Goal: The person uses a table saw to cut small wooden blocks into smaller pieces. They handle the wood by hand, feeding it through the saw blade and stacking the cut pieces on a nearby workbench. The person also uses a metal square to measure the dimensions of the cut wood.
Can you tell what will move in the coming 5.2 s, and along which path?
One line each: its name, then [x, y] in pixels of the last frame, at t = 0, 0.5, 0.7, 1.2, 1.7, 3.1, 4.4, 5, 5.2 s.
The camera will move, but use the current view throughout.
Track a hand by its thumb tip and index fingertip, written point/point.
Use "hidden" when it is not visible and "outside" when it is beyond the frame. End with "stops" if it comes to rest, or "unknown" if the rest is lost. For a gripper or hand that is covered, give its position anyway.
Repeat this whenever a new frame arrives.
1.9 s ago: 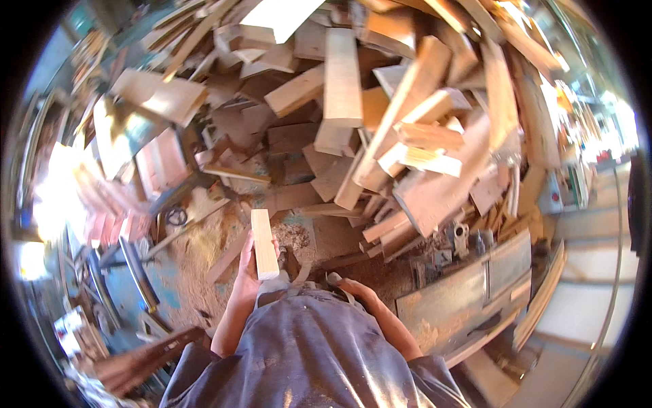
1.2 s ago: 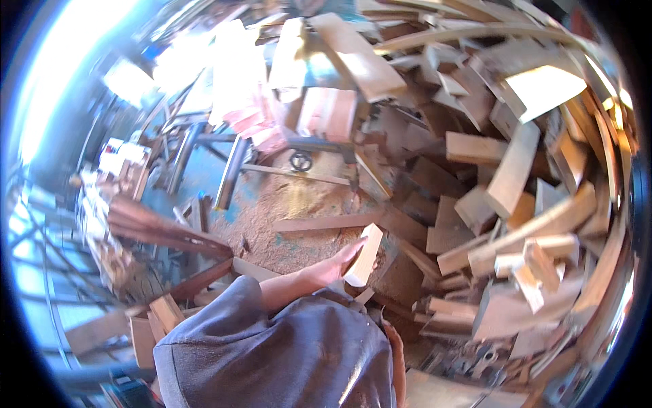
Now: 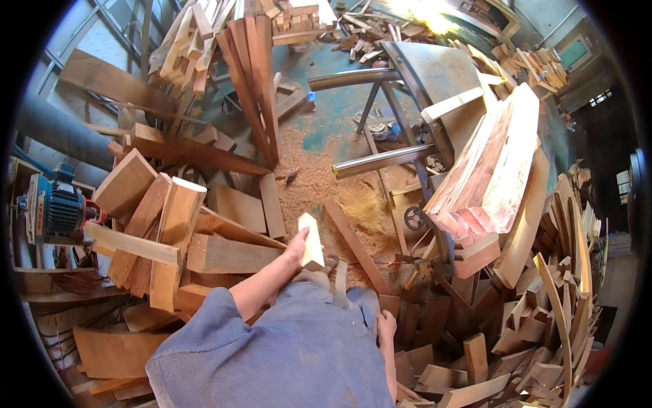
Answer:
pale rectangular wooden block: [311, 242] [293, 263] [297, 267] [289, 256] [261, 236] [255, 186] [215, 104] [197, 93] [188, 84]
left hand: [307, 226]/[317, 233] [286, 248]/[297, 253] [290, 252]/[301, 256] [281, 243]/[292, 247] [259, 224]/[270, 230] [243, 179]/[254, 184] [197, 103]/[219, 99] [181, 100]/[194, 93] [173, 90]/[184, 85]
right hand: [380, 315]/[382, 313] [375, 303]/[374, 303] [380, 302]/[380, 301] [362, 254]/[362, 252] [300, 194]/[301, 190] [314, 153]/[330, 163] [271, 53]/[271, 51] [244, 5]/[243, 7] outside

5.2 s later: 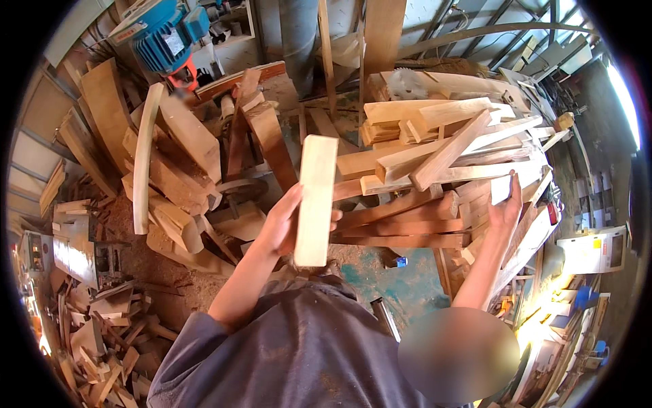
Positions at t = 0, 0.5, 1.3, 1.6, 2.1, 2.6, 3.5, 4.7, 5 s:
pale rectangular wooden block: [316, 201] [323, 199] [320, 202] [314, 203] [315, 203] [318, 204] [321, 203] [267, 246] [271, 255]
metal L-shaped square: [506, 177] [432, 158] [382, 168] [377, 168] [380, 171] [380, 172] [382, 172] [498, 199] [489, 203]
left hand: [297, 184]/[324, 184] [308, 172]/[337, 171] [308, 177]/[331, 170] [303, 179]/[325, 172] [302, 179]/[324, 177] [306, 180]/[327, 176] [310, 181]/[328, 173] [256, 233]/[270, 235] [263, 244]/[272, 241]
right hand: [514, 179]/[509, 170] [472, 174]/[467, 161] [382, 159]/[382, 146] [375, 159]/[374, 147] [374, 159]/[370, 148] [376, 159]/[373, 149] [379, 161]/[375, 152] [504, 183]/[500, 190] [496, 196]/[503, 194]

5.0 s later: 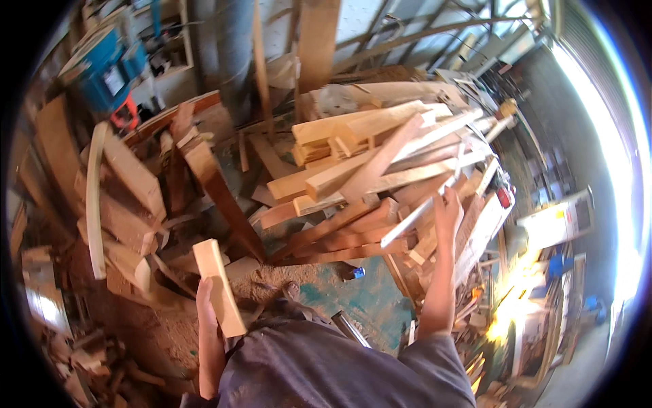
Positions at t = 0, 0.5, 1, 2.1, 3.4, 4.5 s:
pale rectangular wooden block: [220, 288] [187, 281] [166, 345] outside hidden hidden
left hand: [210, 278]/[218, 274] [188, 296]/[181, 264] [138, 351]/[142, 344] outside outside unknown
right hand: [434, 196]/[442, 192] [212, 312]/[209, 295] [178, 336]/[186, 334] outside [117, 322]/[118, 322] [92, 348]/[92, 349]

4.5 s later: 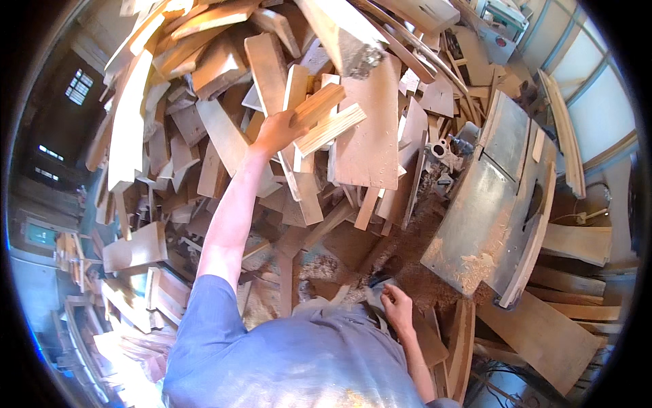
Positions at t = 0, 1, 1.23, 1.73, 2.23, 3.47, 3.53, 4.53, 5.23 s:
orange-brown grained wooden block: [313, 109] [397, 292] [411, 280] [470, 261] [519, 272] [531, 248] [531, 247] [534, 234] [537, 225]
left hand: [307, 130]/[294, 120] [387, 241]/[410, 263] [400, 241]/[420, 255] [437, 233]/[448, 248] [504, 277]/[503, 277] [506, 263]/[511, 254] [506, 261]/[510, 253] [446, 224]/[425, 198] [446, 225]/[424, 200]
right hand: [384, 297]/[386, 286] [371, 316]/[399, 302] [382, 310]/[405, 294] [424, 299]/[446, 287] [498, 298]/[496, 297] [515, 277]/[519, 265] [516, 274]/[520, 263] [521, 258]/[524, 247] [524, 246]/[527, 236]

